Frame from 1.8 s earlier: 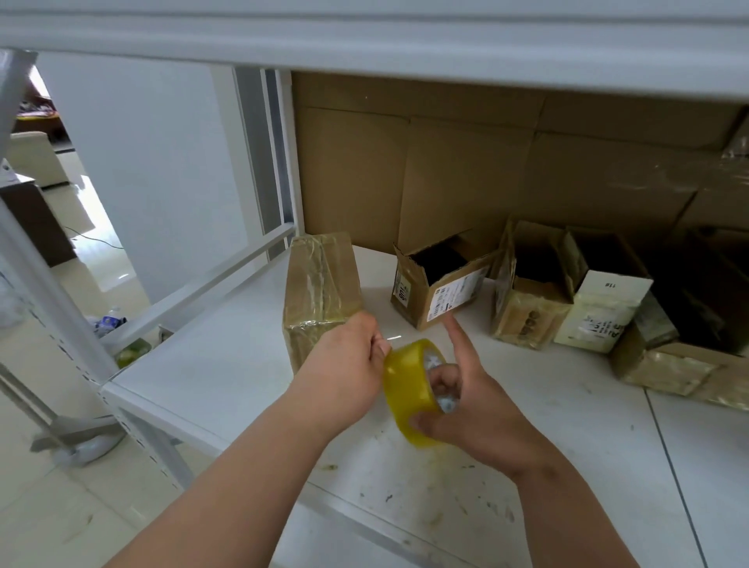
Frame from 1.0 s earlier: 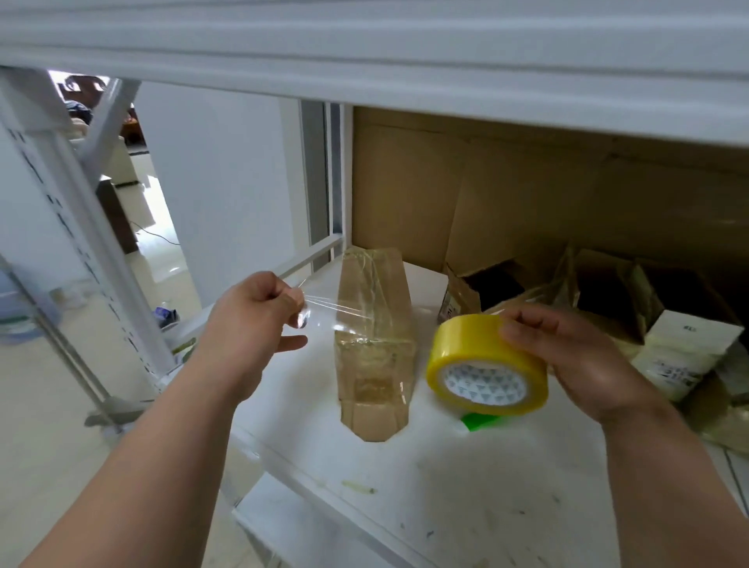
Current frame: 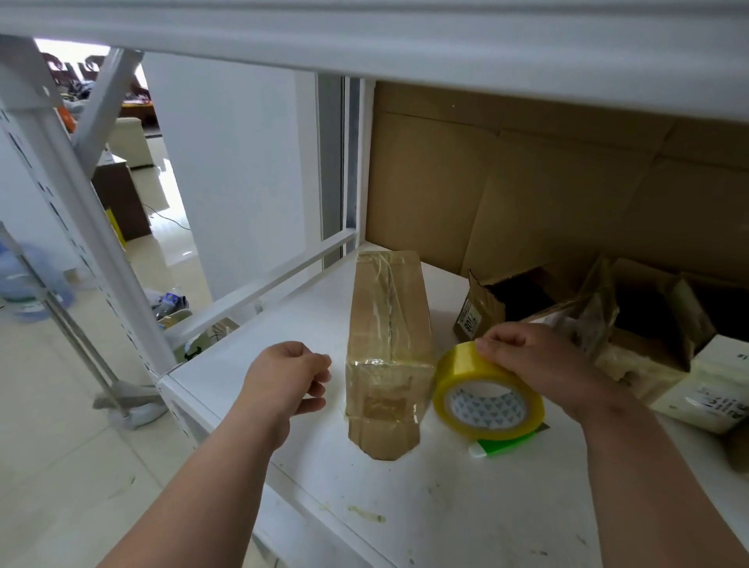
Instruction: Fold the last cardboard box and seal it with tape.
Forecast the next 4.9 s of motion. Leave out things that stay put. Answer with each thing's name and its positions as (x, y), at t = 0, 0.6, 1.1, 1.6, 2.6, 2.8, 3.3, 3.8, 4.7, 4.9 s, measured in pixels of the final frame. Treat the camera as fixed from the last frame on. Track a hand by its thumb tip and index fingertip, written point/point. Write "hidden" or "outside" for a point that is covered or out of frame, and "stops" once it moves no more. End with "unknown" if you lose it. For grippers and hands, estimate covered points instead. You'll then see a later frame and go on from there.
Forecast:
taped brown cardboard box: (390, 345) (401, 350) (399, 355) (380, 350) (382, 344) (383, 342) (391, 339) (404, 324) (410, 328) (413, 329)
yellow packing tape roll: (488, 394) (471, 411) (448, 430) (425, 435) (416, 431) (421, 429) (435, 424) (384, 417) (372, 431) (374, 431)
left hand: (324, 362)/(320, 373) (336, 338)/(355, 359) (358, 345)/(355, 322) (348, 346)/(347, 324) (355, 346)/(345, 364) (352, 345)/(349, 354) (360, 320)/(356, 310) (380, 345)/(372, 304) (368, 321)/(361, 300) (368, 352)/(340, 308)
right hand: (472, 338)/(472, 355) (454, 353)/(457, 372) (426, 363)/(442, 376) (396, 362)/(430, 370) (401, 362)/(430, 389) (410, 362)/(429, 378) (422, 383)/(436, 350) (386, 396)/(407, 356) (375, 407)/(367, 409) (371, 406)/(371, 417)

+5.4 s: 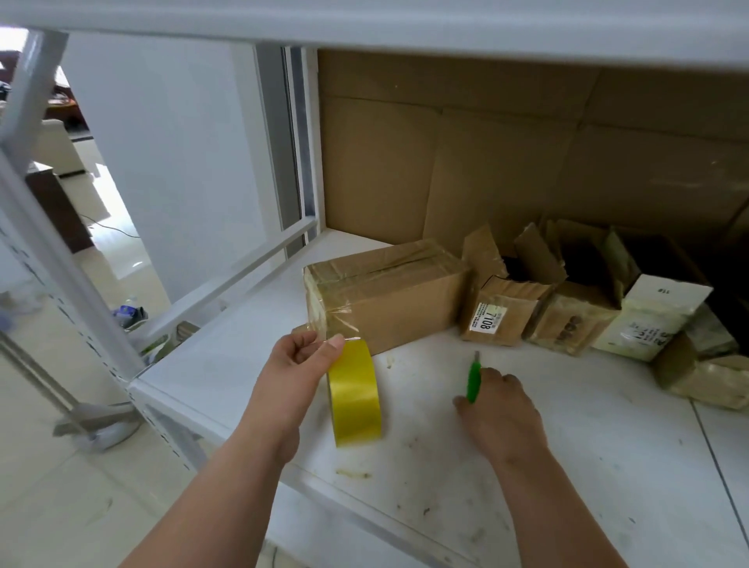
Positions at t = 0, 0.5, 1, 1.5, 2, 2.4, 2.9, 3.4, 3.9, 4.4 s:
taped brown cardboard box: (384, 299) (384, 299) (384, 299) (384, 299) (384, 299) (384, 299) (384, 299) (384, 299) (373, 289) (368, 288)
yellow packing tape roll: (353, 392) (353, 396) (353, 397) (354, 395) (354, 395) (355, 402) (354, 405) (377, 385) (389, 376) (389, 365)
green utility knife: (474, 381) (405, 333) (344, 333) (362, 329) (411, 375) hidden hidden hidden (421, 376) (421, 376)
left hand: (346, 332)/(331, 334) (341, 348)/(344, 344) (345, 347)/(344, 347) (347, 346)/(342, 351) (344, 350)/(342, 352) (350, 358)/(347, 348) (350, 358)/(343, 351) (298, 307)/(296, 283) (341, 314)/(331, 283) (320, 318)/(332, 288)
right hand: (459, 395)/(480, 385) (400, 333)/(397, 335) (355, 321)/(356, 329) (373, 317)/(382, 330) (423, 371)/(423, 363) (344, 338)/(344, 349) (347, 334)/(343, 345) (382, 312)/(375, 322) (376, 310)/(375, 320) (380, 295)/(378, 305)

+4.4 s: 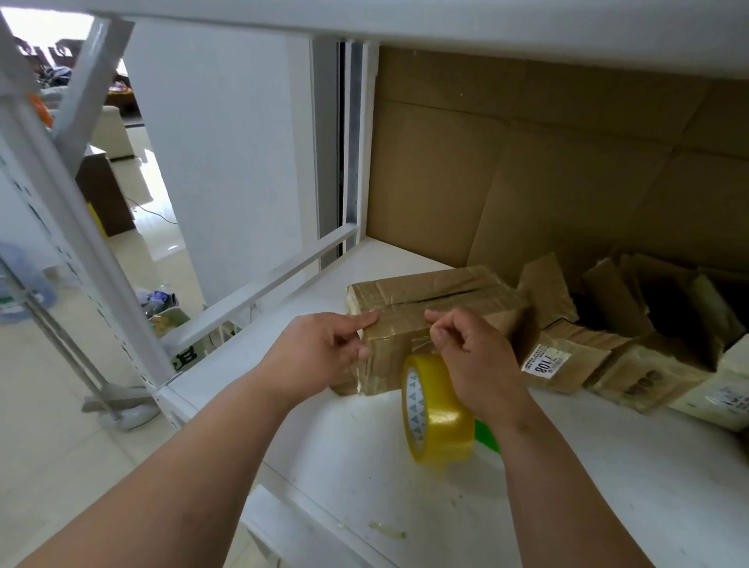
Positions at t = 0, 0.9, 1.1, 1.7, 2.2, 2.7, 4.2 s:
taped brown cardboard box: (421, 319) (398, 332) (383, 330) (375, 317) (389, 312) (401, 336) (408, 350)
yellow packing tape roll: (438, 409) (445, 410) (450, 413) (431, 466) (425, 449) (433, 446) (422, 488)
left hand: (363, 344)/(379, 312) (321, 317)/(334, 291) (291, 317)/(312, 289) (376, 317)/(309, 274) (430, 346)/(380, 287) (378, 350)/(397, 308) (444, 413)/(431, 406)
right hand: (433, 326)/(430, 338) (469, 337)/(463, 347) (470, 333)/(464, 344) (445, 370)/(441, 379) (437, 365)/(442, 379) (446, 369)/(451, 382) (435, 396)/(430, 407)

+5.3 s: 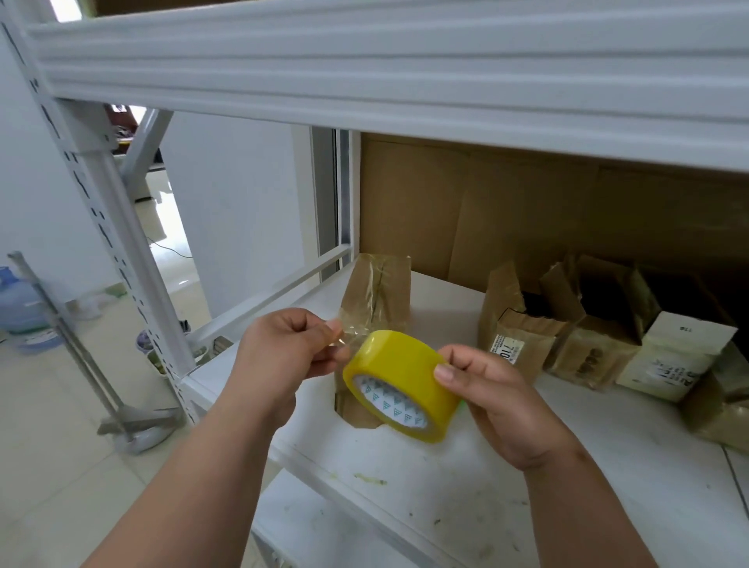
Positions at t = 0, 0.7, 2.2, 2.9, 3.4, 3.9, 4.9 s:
yellow packing tape roll: (401, 385) (477, 369) (444, 369) (430, 377) (424, 383) (423, 382) (415, 386)
left hand: (335, 324)/(334, 341) (299, 294)/(300, 306) (332, 331)/(325, 350) (337, 331)/(345, 330) (353, 338)/(331, 343) (350, 336)/(329, 346) (347, 324)/(331, 343)
right hand: (435, 368)/(422, 381) (498, 342)/(473, 341) (427, 327)/(429, 337) (388, 338)/(409, 343) (382, 350)/(410, 342) (384, 343)/(409, 343) (392, 336)/(409, 346)

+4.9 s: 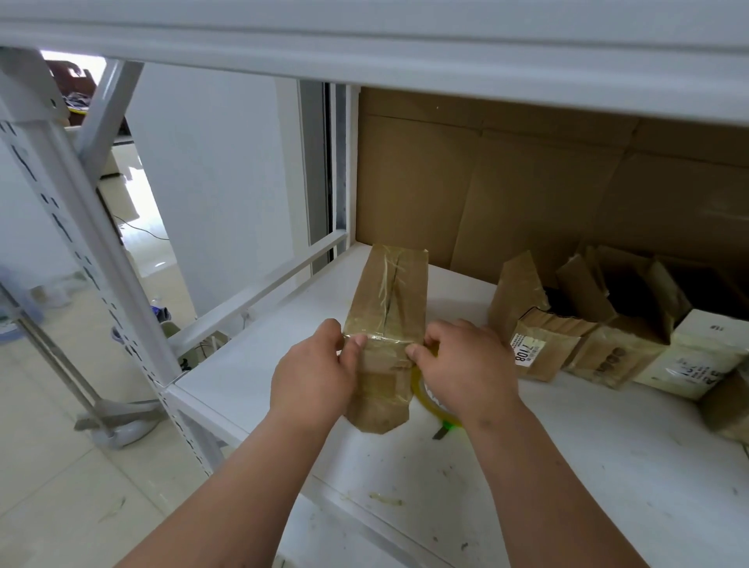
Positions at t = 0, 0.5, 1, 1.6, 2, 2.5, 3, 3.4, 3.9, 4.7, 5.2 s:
taped brown cardboard box: (386, 328) (396, 326) (390, 310) (394, 320) (401, 322) (401, 315) stops
yellow packing tape roll: (435, 396) (441, 396) (403, 392) (374, 406) (378, 426) stops
green utility knife: (445, 430) (445, 430) (445, 430) (445, 430) (445, 430) (445, 430) (445, 430) (457, 412) (456, 381) (382, 357) (373, 359)
left hand: (358, 327)/(340, 349) (364, 324)/(369, 300) (382, 332)/(346, 290) (358, 326)/(358, 299) (354, 321)/(355, 296) (355, 352)/(343, 357) (355, 356)/(354, 367) (355, 364)/(362, 376) (354, 362)/(367, 371) (365, 368)/(370, 375) (366, 370)/(370, 370)
right hand: (408, 340)/(427, 351) (405, 360)/(414, 352) (394, 374)/(414, 336) (383, 413)/(370, 398) (383, 418)/(368, 410) (384, 417)/(375, 412) (385, 420)/(372, 415) (461, 410)/(432, 384) (460, 387)/(454, 377) (388, 348)/(384, 361) (383, 354)/(385, 364)

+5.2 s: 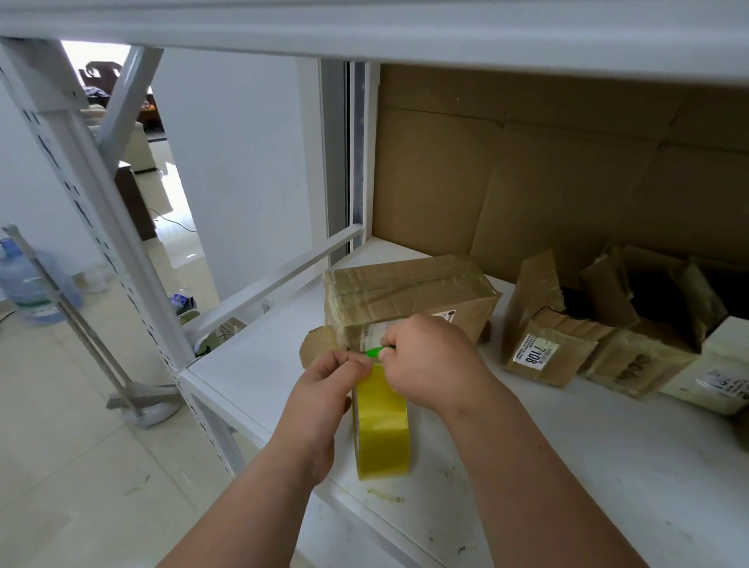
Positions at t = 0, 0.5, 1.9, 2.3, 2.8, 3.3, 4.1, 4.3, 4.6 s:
taped brown cardboard box: (407, 302) (407, 302) (407, 302) (407, 302) (407, 302) (399, 300) (376, 300) stops
yellow packing tape roll: (382, 422) (379, 419) (379, 430) (383, 434) (383, 416) (396, 401) (398, 375) stops
green utility knife: (374, 353) (424, 389) hidden hidden hidden hidden (463, 349) stops
left hand: (368, 364)/(373, 364) (363, 362)/(367, 364) (368, 361)/(372, 348) (368, 355)/(374, 366) (342, 322)/(332, 287) (360, 318)/(361, 293) (339, 319)/(354, 295) (342, 317)/(356, 295) (355, 329)/(354, 305)
right hand: (387, 348)/(389, 359) (435, 392)/(428, 383) (382, 353)/(383, 366) (381, 353)/(381, 364) (385, 348)/(381, 363) (393, 333)/(390, 347) (377, 316)/(381, 337) stops

